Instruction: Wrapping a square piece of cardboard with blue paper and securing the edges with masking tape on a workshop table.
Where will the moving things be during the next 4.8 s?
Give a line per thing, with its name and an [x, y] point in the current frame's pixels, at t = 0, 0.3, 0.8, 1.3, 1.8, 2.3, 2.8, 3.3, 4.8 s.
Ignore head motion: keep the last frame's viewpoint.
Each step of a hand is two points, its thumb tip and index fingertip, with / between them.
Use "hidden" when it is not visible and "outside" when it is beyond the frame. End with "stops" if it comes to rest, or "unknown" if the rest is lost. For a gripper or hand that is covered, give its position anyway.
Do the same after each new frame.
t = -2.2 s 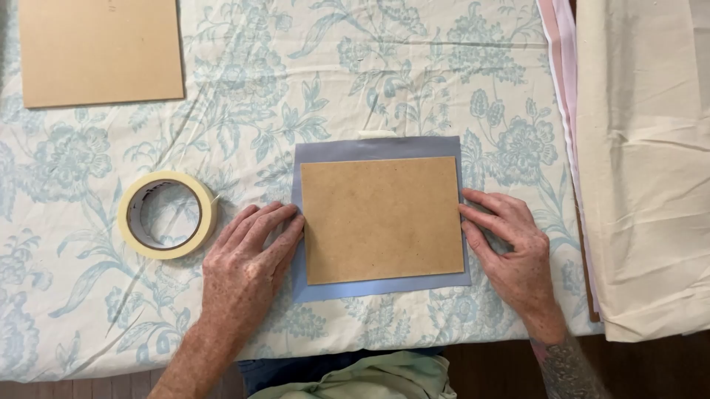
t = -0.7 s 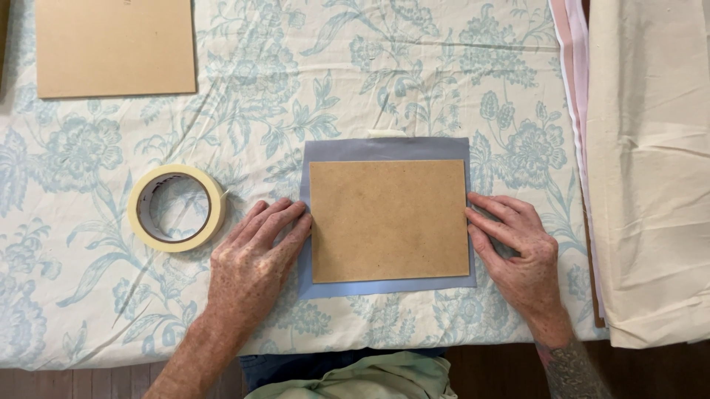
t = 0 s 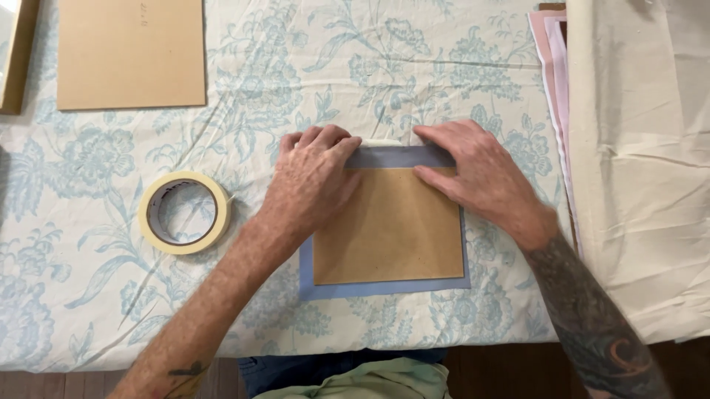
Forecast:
strip of masking tape: [382, 143] [384, 151] [388, 171] [387, 180] [383, 182] [385, 186] [388, 186] stops
left hand: [353, 168]/[355, 141] [356, 174]/[359, 150] [357, 173]/[362, 170] [360, 189]/[368, 174] [362, 179]/[365, 178] [372, 188]/[374, 182] [373, 190]/[382, 181] [369, 191]/[376, 188] [378, 201]/[377, 193]
right hand: [417, 172]/[416, 128] [411, 167]/[412, 155] [412, 174]/[407, 166] [409, 178]/[402, 171] [398, 181]/[396, 177] [398, 188]/[392, 184] [397, 190]/[392, 186] [398, 191]/[396, 189] [401, 197]/[392, 188]

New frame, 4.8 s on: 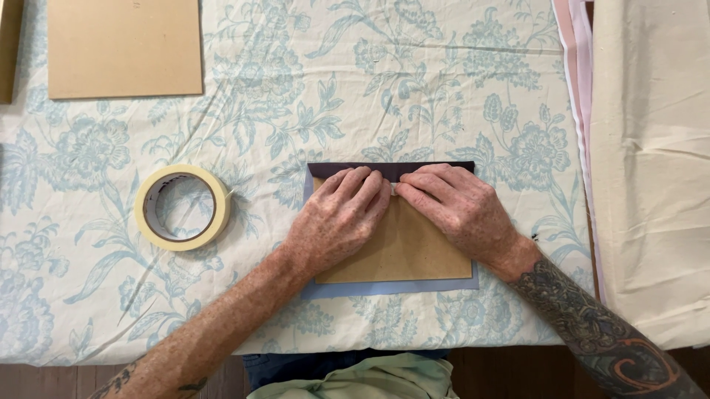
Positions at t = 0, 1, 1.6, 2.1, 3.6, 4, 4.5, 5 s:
left hand: [384, 197]/[383, 188] [386, 244]/[391, 189] [390, 253]/[388, 197] [391, 253]/[382, 194] [394, 249]/[383, 195] [390, 250]/[380, 198] [389, 250]/[376, 199] [390, 250]/[376, 202]
right hand: [409, 195]/[399, 185] [418, 206]/[402, 194] [421, 210]/[403, 196] [422, 212]/[404, 197] [406, 190]/[421, 191] [406, 192]/[425, 198] [396, 192]/[412, 194] [381, 180]/[400, 192]

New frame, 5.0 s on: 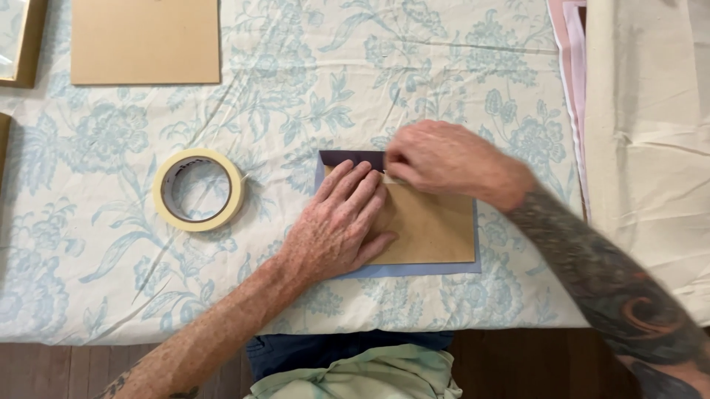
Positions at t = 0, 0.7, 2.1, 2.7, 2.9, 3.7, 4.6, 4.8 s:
roll of masking tape: [200, 191] [200, 191] [195, 189] [221, 223] [223, 233] [249, 247] [257, 242] [247, 247]
left hand: [398, 234]/[385, 188] [395, 234]/[389, 180] [226, 226]/[222, 196] [251, 265]/[244, 227] [250, 267]/[246, 230] [278, 245]/[284, 223] [277, 224]/[280, 227] [280, 227]/[283, 223]
right hand: [389, 169]/[406, 180] [393, 167]/[420, 174] [344, 183]/[321, 152] [264, 219]/[255, 200] [269, 214]/[266, 213] [291, 240]/[286, 190] [287, 226]/[287, 214] [282, 227]/[281, 220]

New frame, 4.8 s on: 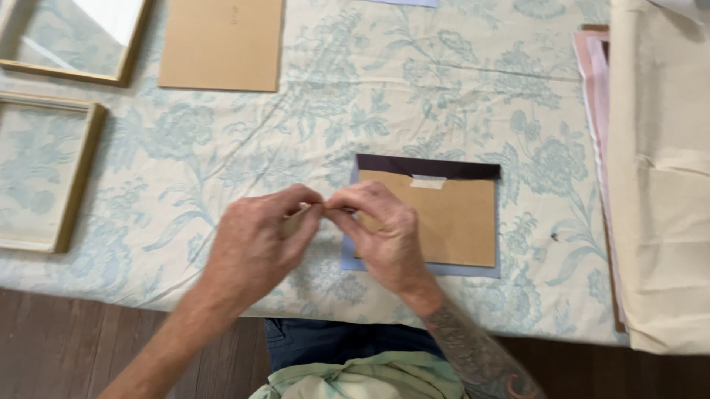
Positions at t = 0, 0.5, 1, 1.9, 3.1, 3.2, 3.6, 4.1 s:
roll of masking tape: [293, 222] [302, 227] [245, 197] stops
left hand: [320, 211]/[322, 208] [318, 217]/[324, 226] [283, 208]/[278, 184] [419, 297]/[402, 295] [413, 291]/[409, 289] [410, 291]/[409, 288] [406, 302]/[407, 288] [392, 268]/[396, 267]
right hand: [322, 209]/[323, 202] [320, 252]/[326, 241] [455, 315]/[477, 299] [447, 294]/[449, 296] [447, 299]/[439, 292] [453, 299]/[450, 289] [436, 303]/[429, 288] [436, 296]/[429, 285]

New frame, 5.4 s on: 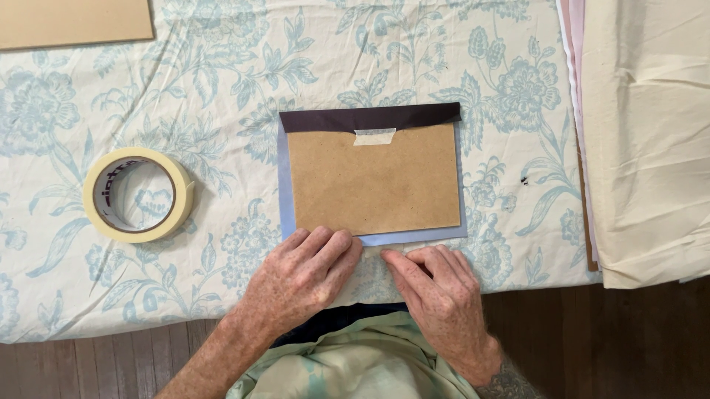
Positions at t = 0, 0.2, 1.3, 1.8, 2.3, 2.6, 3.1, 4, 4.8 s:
strip of masking tape: [376, 254] [376, 254] [387, 249] [391, 249] [390, 249] [388, 249] [385, 247] [386, 248] [384, 226]
left hand: [340, 249]/[349, 243] [340, 247]/[349, 244] [365, 270]/[374, 245] [365, 270]/[374, 245] [367, 256]/[375, 250] [368, 255]/[375, 248] [361, 250]/[369, 230] [364, 250]/[369, 239] [366, 230]/[359, 238]
right hand: [393, 261]/[386, 252] [393, 261]/[387, 252] [396, 263]/[387, 252] [405, 250]/[399, 238] [395, 250]/[395, 237] [395, 244]/[392, 240] [397, 240]/[393, 237] [405, 243]/[393, 237] [395, 225]/[398, 224]

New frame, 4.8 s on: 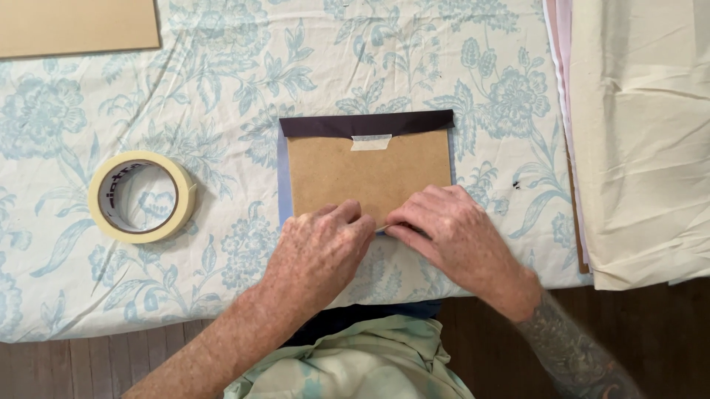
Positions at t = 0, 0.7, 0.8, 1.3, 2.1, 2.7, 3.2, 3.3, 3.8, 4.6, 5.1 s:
left hand: [362, 232]/[355, 239] [365, 224]/[356, 227] [364, 225]/[355, 227] [364, 221]/[354, 227] [368, 225]/[359, 215] [364, 217]/[365, 200] [365, 217]/[361, 214] [367, 216]/[362, 218] [367, 217]/[367, 198] [369, 223]/[349, 212] [363, 229]/[361, 238]

